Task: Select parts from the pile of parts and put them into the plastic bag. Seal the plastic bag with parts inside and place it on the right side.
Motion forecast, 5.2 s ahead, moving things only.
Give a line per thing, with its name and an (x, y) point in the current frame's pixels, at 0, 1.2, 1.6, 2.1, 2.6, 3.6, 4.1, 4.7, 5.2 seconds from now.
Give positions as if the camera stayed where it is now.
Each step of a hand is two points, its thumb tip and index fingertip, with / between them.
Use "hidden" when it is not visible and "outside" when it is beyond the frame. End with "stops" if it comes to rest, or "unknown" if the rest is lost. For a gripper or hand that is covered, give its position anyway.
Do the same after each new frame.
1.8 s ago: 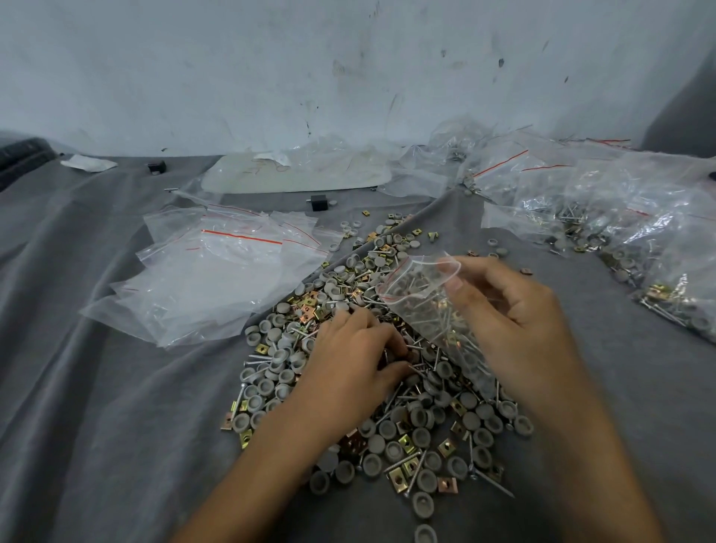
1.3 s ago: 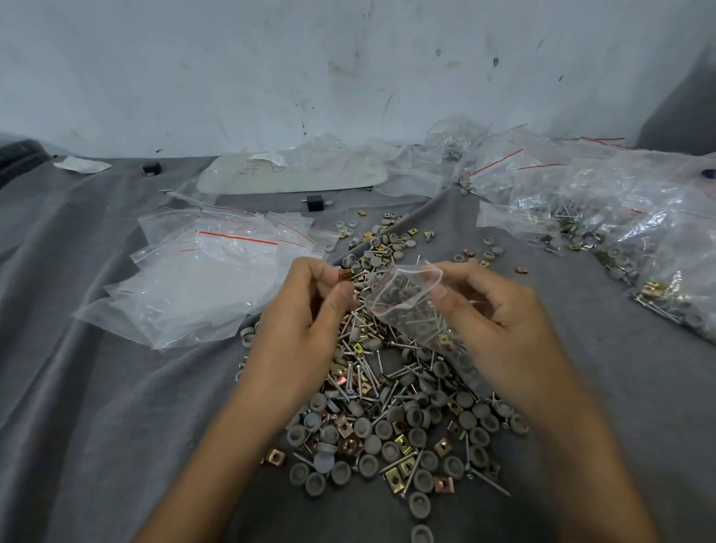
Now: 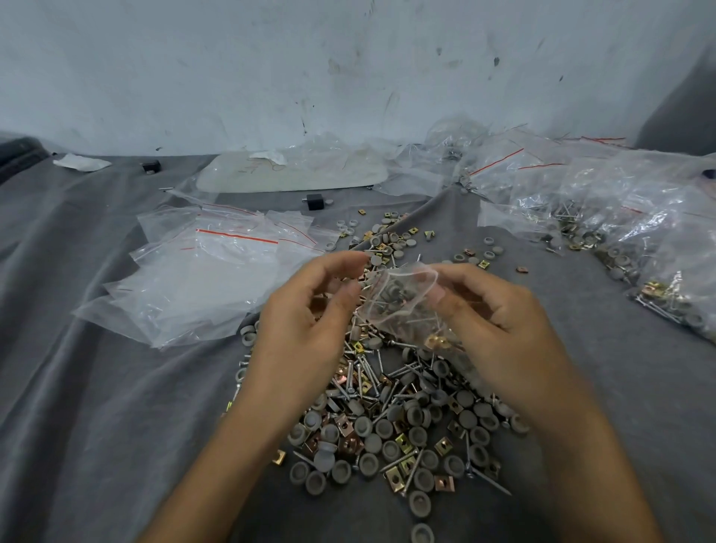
clear zip bag with red stripe: (416, 317) (320, 321) (303, 239) (307, 241) (302, 313) (333, 427) stops
left hand: (358, 285)/(371, 257) (286, 169)/(299, 188) outside/(222, 25) (226, 60)/(240, 90) (248, 188)/(248, 203) (334, 309)/(336, 324) (360, 333)/(354, 338) (361, 341)/(355, 345) (353, 339)/(345, 350)
right hand: (429, 285)/(409, 272) (302, 220)/(330, 205) (235, 12)/(277, 56) (283, 91)/(304, 114) (354, 228)/(362, 224) (353, 351)/(355, 337) (373, 337)/(376, 351) (368, 338)/(363, 341) (360, 342)/(357, 343)

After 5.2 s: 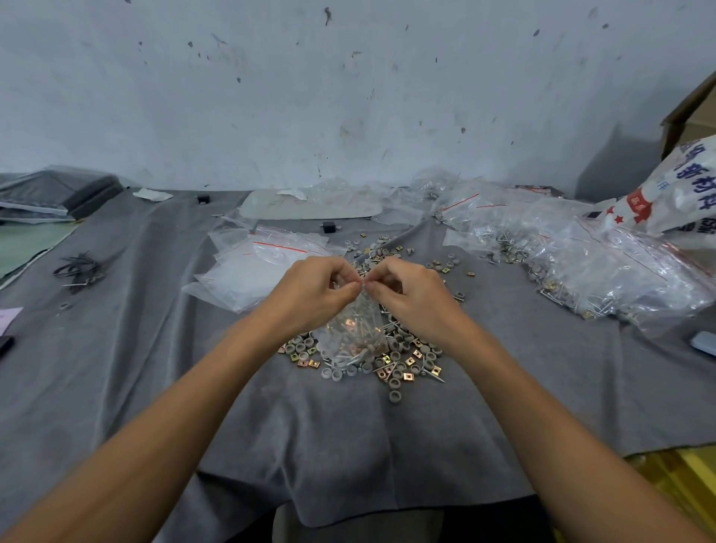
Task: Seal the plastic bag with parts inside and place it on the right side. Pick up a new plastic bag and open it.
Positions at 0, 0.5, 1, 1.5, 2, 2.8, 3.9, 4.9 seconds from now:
left hand: (362, 283)/(359, 287) (359, 289)/(353, 292) (359, 291)/(355, 295) (332, 292)/(329, 297) (334, 292)/(333, 298) (332, 291)/(330, 300) (317, 289)/(320, 288) (264, 266)/(259, 267)
right hand: (366, 284)/(364, 284) (373, 283)/(373, 288) (362, 288)/(363, 289) (372, 288)/(375, 297) (339, 294)/(345, 291) (381, 299)/(393, 300) (594, 232)/(611, 225) (422, 325)/(412, 314)

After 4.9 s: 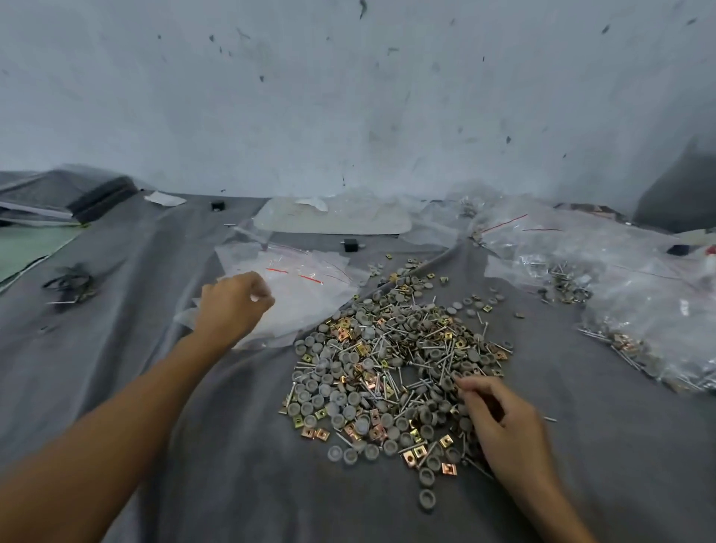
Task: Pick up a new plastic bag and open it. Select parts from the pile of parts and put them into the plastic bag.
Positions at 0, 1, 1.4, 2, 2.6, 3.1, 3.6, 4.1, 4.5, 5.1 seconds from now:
clear zip bag with bold red stripe: (282, 302) (337, 304) (344, 336) (383, 364) (392, 388) (491, 312) (454, 334) (438, 343) (435, 355) (449, 339)
left hand: (271, 295)/(265, 297) (313, 272)/(326, 273) (330, 316)/(321, 324) (348, 339)/(299, 266) (400, 340)/(384, 270) (412, 327)/(395, 305) (432, 392)/(436, 364) (371, 318)/(378, 313) (394, 338)/(405, 317) (411, 400)/(408, 382)
right hand: (463, 392)/(452, 380) (403, 318)/(385, 309) (385, 344)/(379, 338) (410, 366)/(389, 305) (421, 320)/(439, 316) (485, 259)/(482, 243) (446, 295)/(449, 286) (424, 328)/(424, 302) (414, 341)/(415, 314) (443, 319)/(446, 299)

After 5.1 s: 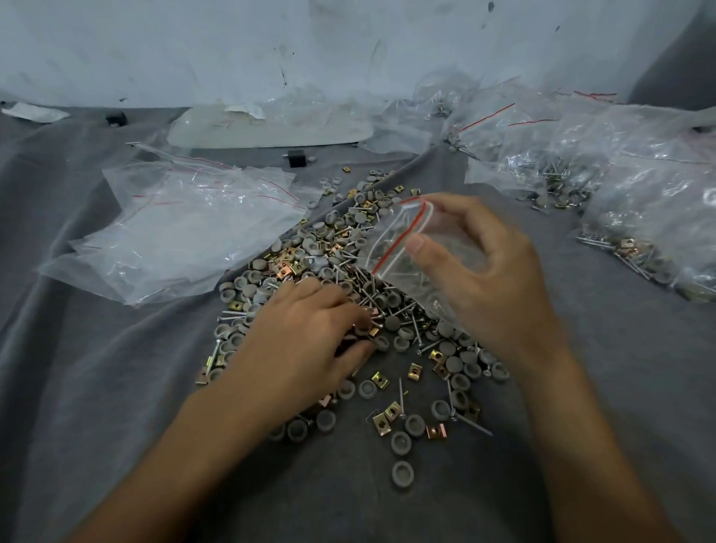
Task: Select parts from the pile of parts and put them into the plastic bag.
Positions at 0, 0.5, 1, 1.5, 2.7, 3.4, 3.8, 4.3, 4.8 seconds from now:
clear zip bag with bold red stripe: (425, 260) (417, 275) (405, 289) (421, 259) (409, 288) (422, 254) (414, 261) (411, 264) (411, 273)
left hand: (377, 346)/(373, 323) (343, 285)/(338, 280) (362, 277)/(362, 260) (354, 317)/(356, 275) (365, 286)/(365, 244) (331, 292)/(347, 256) (347, 303)/(342, 283) (357, 318)/(349, 300) (338, 272)/(328, 267)
right hand: (416, 232)/(419, 203) (400, 261)/(399, 223) (381, 282)/(374, 240) (431, 231)/(430, 198) (379, 277)/(374, 236) (436, 227)/(433, 194) (423, 236)/(419, 203) (420, 237)/(414, 204) (410, 252)/(402, 218)

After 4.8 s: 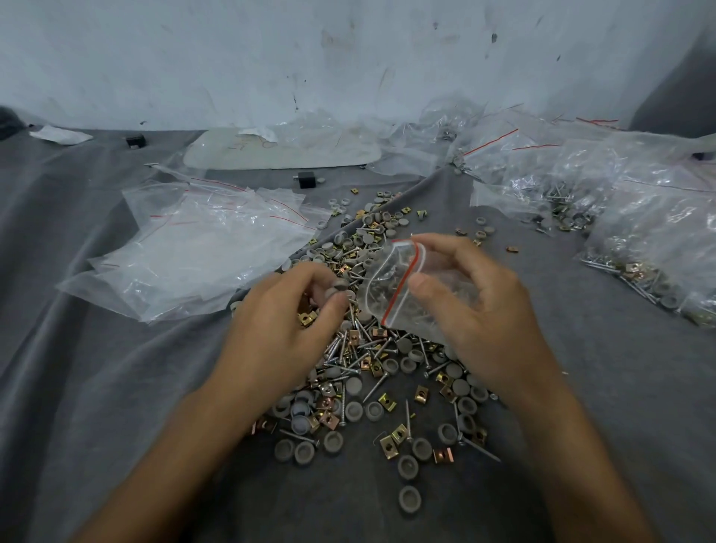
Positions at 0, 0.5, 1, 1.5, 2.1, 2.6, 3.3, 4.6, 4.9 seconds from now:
clear zip bag with bold red stripe: (418, 297) (416, 304) (424, 292) (412, 298) (410, 310) (421, 289) (421, 291) (417, 300) (414, 306)
grey plastic cap: hidden hidden hidden hidden hidden hidden hidden (329, 309) (339, 277)
left hand: (347, 295)/(338, 289) (367, 310)/(362, 250) (337, 329)/(337, 306) (337, 331)/(332, 316) (354, 314)/(363, 287) (317, 296)/(323, 277) (362, 342)/(352, 328) (347, 312)/(337, 314) (337, 277)/(349, 255)
right hand: (417, 276)/(410, 243) (399, 295)/(392, 255) (423, 273)/(418, 238) (408, 285)/(400, 248) (390, 300)/(382, 261) (426, 268)/(420, 235) (421, 270)/(417, 235) (412, 284)/(402, 248) (405, 294)/(394, 255)

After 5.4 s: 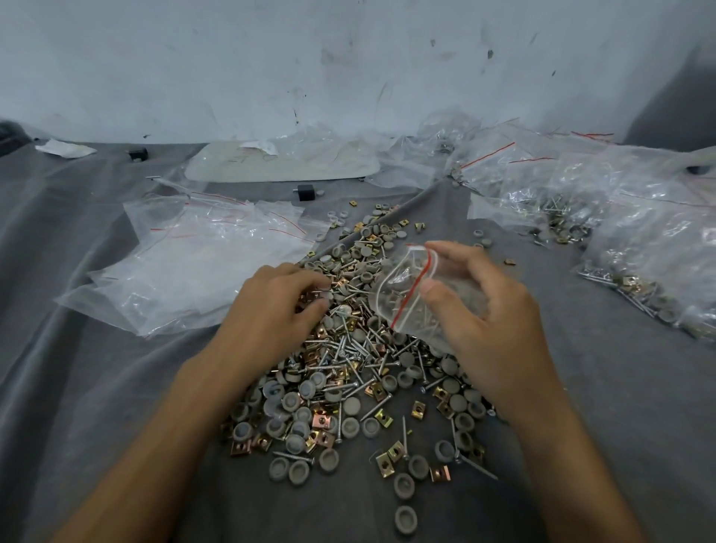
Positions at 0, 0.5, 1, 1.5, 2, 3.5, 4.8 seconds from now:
grey plastic cap: hidden (322, 284) (373, 284) (366, 280) hidden hidden hidden
left hand: (328, 299)/(329, 280) (325, 284)/(331, 274) (381, 292)/(394, 282) (371, 290)/(383, 281) (374, 338)/(364, 330) (377, 301)/(392, 294) (373, 363)/(359, 347)
right hand: (431, 280)/(424, 247) (421, 287)/(414, 253) (412, 293)/(408, 260) (414, 293)/(407, 259) (426, 285)/(418, 253) (410, 293)/(406, 261) (426, 280)/(423, 250)

